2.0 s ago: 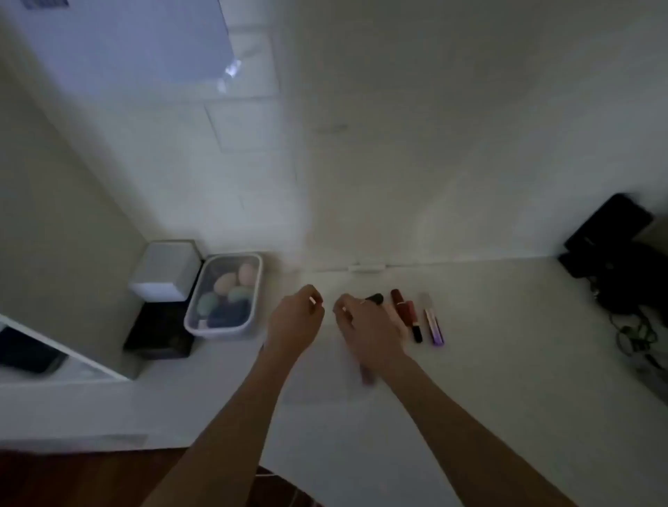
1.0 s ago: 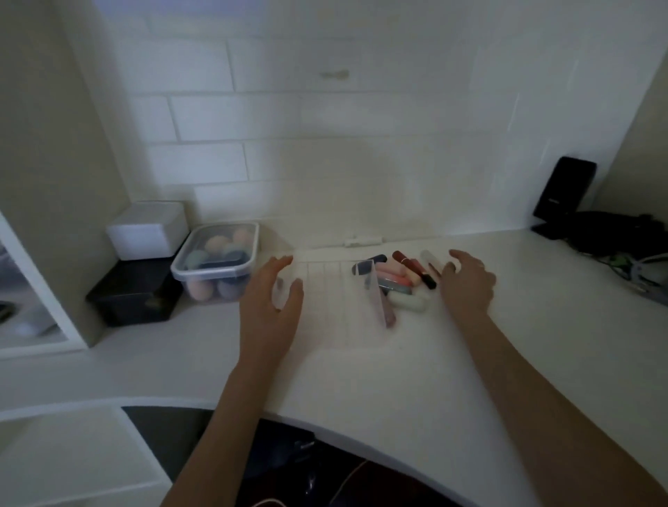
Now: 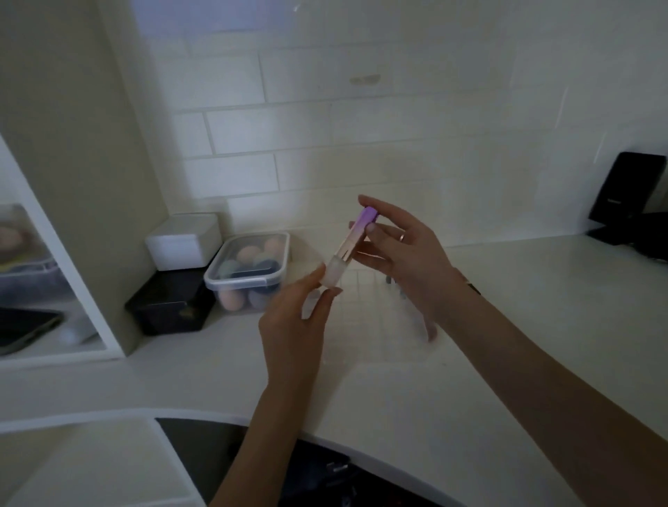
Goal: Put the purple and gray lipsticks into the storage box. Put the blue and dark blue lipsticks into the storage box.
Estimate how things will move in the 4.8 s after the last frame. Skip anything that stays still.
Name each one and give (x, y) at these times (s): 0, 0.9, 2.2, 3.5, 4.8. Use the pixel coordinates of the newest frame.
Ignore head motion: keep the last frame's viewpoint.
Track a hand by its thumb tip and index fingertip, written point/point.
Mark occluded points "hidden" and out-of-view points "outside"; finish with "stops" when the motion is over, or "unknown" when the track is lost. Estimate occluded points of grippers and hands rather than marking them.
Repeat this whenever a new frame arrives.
purple metallic lip gloss: (350, 246) (314, 265) (321, 256) stops
gray-purple lipstick: hidden (294, 304) (281, 254) (344, 280) (344, 280)
blue-gray lipstick: (433, 295) (433, 295) (433, 295) hidden (420, 189)
left hand: (336, 289)/(318, 265) (270, 297)/(280, 279) (273, 264)/(251, 262) (300, 259)/(310, 258) (396, 182)/(399, 152)
right hand: (368, 228)/(359, 201) (316, 235)/(310, 231) (408, 268)/(410, 262) (342, 228)/(342, 239) (429, 194)/(423, 183)

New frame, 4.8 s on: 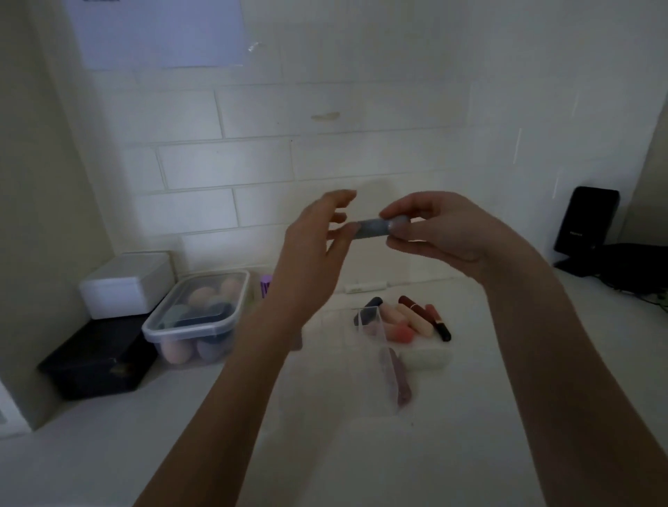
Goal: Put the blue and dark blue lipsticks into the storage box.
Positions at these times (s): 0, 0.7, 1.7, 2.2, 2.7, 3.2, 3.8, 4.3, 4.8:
blue-gray lipstick: (376, 227) (369, 227) (346, 249) (319, 324) stops
dark blue lipstick: (367, 312) (367, 312) (367, 312) (367, 312) (371, 313) (349, 244) (326, 242) (337, 276) (334, 319)
left hand: (352, 219)/(354, 188) (361, 256)/(359, 220) (309, 242)/(319, 236) (277, 239)/(281, 226) (299, 243)/(298, 235) (344, 259)/(333, 235) (307, 237)/(304, 216) (301, 244)/(301, 214) (313, 251)/(313, 234)
right hand: (388, 231)/(381, 220) (380, 216)/(366, 195) (357, 229)/(350, 217) (326, 279)/(314, 277) (377, 312)/(361, 307) (358, 219)/(346, 211) (351, 248)/(356, 240) (335, 280)/(323, 246) (348, 275)/(352, 276)

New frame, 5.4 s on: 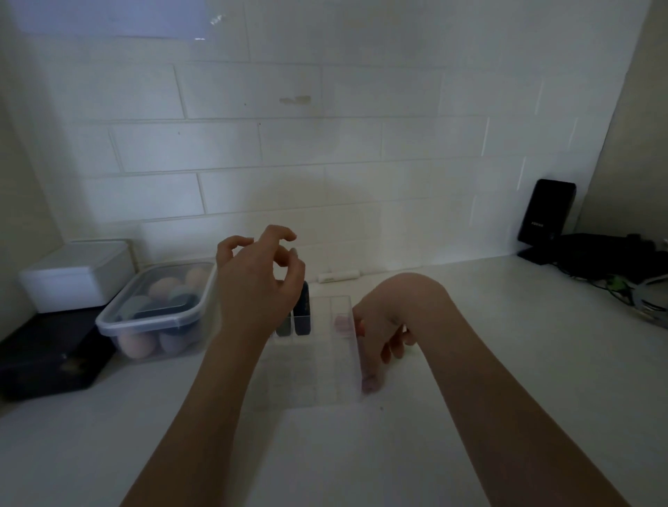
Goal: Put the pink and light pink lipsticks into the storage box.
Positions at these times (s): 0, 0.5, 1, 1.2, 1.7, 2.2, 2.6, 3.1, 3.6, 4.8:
mauve pink lipstick: (369, 368) (358, 285) (334, 239) (333, 240) (318, 273) (325, 305) stops
pale peach lipstick: (386, 308) (386, 308) (386, 308) (386, 308) (386, 308) (386, 308) (386, 308) (365, 288) (347, 273) (381, 285)
left hand: (296, 250)/(294, 237) (321, 256)/(313, 226) (332, 258)/(327, 223) (336, 257)/(314, 209) (294, 235)/(277, 203) (226, 223)/(245, 228) (294, 245)/(301, 255) (273, 256)/(282, 254) (313, 266)/(292, 217) (251, 285)/(253, 334)
right hand: (364, 386)/(368, 364) (356, 286)/(350, 264) (344, 227)/(334, 218) (339, 218)/(339, 217) (314, 254)/(324, 244) (362, 243)/(359, 250) (375, 295)/(375, 281) (357, 285)/(356, 280) (334, 273)/(334, 227) (390, 269)/(402, 270)

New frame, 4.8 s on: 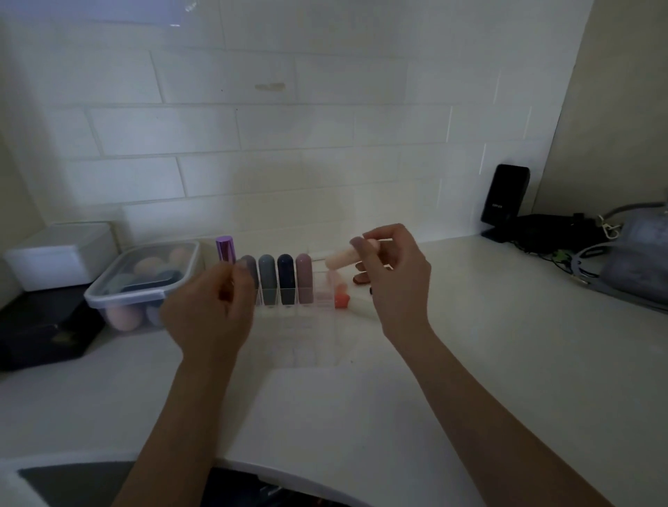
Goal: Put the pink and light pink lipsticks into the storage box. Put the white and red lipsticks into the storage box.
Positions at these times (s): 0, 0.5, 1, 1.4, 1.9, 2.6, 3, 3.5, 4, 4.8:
pale peach lipstick: (351, 255) (315, 274) (301, 236) stops
slim white lip balm: (317, 253) (317, 253) (317, 253) (317, 253) (317, 253) (316, 225) (294, 232) (272, 248) (239, 265) (206, 268)
left hand: (233, 252)/(236, 298) (243, 256)/(241, 301) (328, 302)/(301, 316) (325, 294)/(309, 311) (313, 286)/(300, 307) (310, 293)/(299, 309) (289, 255)/(260, 215) (259, 266)/(251, 256) (176, 285)/(185, 278) (200, 281)/(208, 278)
right hand: (357, 239)/(367, 240) (321, 258)/(317, 247) (325, 277)/(321, 236) (376, 251)/(370, 235) (330, 255)/(323, 244) (317, 225)/(318, 225) (288, 240)/(287, 233) (295, 225)/(280, 237) (259, 245)/(267, 248) (269, 257)/(239, 241)

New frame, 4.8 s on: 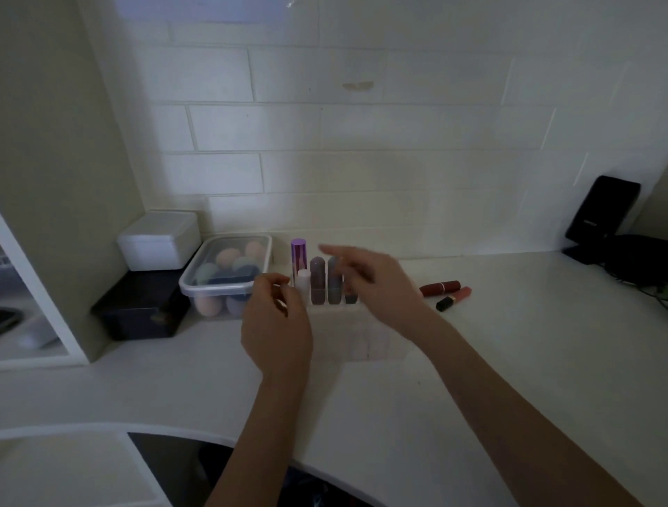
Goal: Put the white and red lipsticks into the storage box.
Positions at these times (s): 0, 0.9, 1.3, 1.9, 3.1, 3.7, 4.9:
red lip gloss with black cap: (453, 299) (453, 299) (453, 299) (436, 308) (432, 309) (439, 304) (416, 293)
coral pink frosted lipstick: (402, 299) (402, 299) hidden hidden (417, 305) (422, 312) (406, 326)
left hand: (281, 284)/(288, 282) (384, 330)/(386, 324) (390, 326)/(389, 326) (400, 336)/(411, 319) (430, 308)/(420, 286) (432, 318)/(419, 299) (406, 288)/(395, 262)
right hand: (345, 267)/(318, 249) (387, 274)/(374, 257) (361, 274)/(350, 282) (439, 296)/(421, 290) (435, 302)/(424, 294) (425, 308)/(417, 292) (416, 285)/(408, 295)

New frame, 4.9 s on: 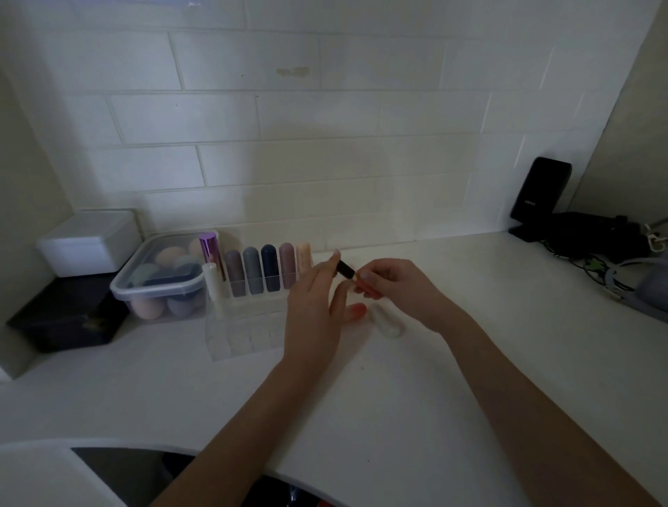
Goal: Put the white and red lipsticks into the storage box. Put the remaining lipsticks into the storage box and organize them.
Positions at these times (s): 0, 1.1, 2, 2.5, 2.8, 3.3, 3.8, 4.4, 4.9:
red lip gloss with black cap: (358, 280) (260, 241) (238, 289) stops
dark red lipstick with gold band: (394, 277) (394, 277) (394, 277) (392, 287) (387, 277) (343, 269) (343, 259) (337, 252) (263, 259)
left hand: (347, 277)/(336, 251) (332, 302)/(325, 321) (318, 304)/(317, 302) (326, 294)/(321, 312) (332, 294)/(332, 297) (329, 277)/(328, 264) (329, 282)/(323, 261) (310, 290)/(317, 266) (215, 293)/(221, 287)
right hand: (359, 272)/(353, 283) (264, 236)/(271, 227) (236, 288)/(243, 275) (384, 290)/(374, 276) (384, 289)/(379, 277) (357, 269)/(350, 252) (357, 248)/(348, 235) (347, 235)/(341, 227) (276, 244)/(268, 231)

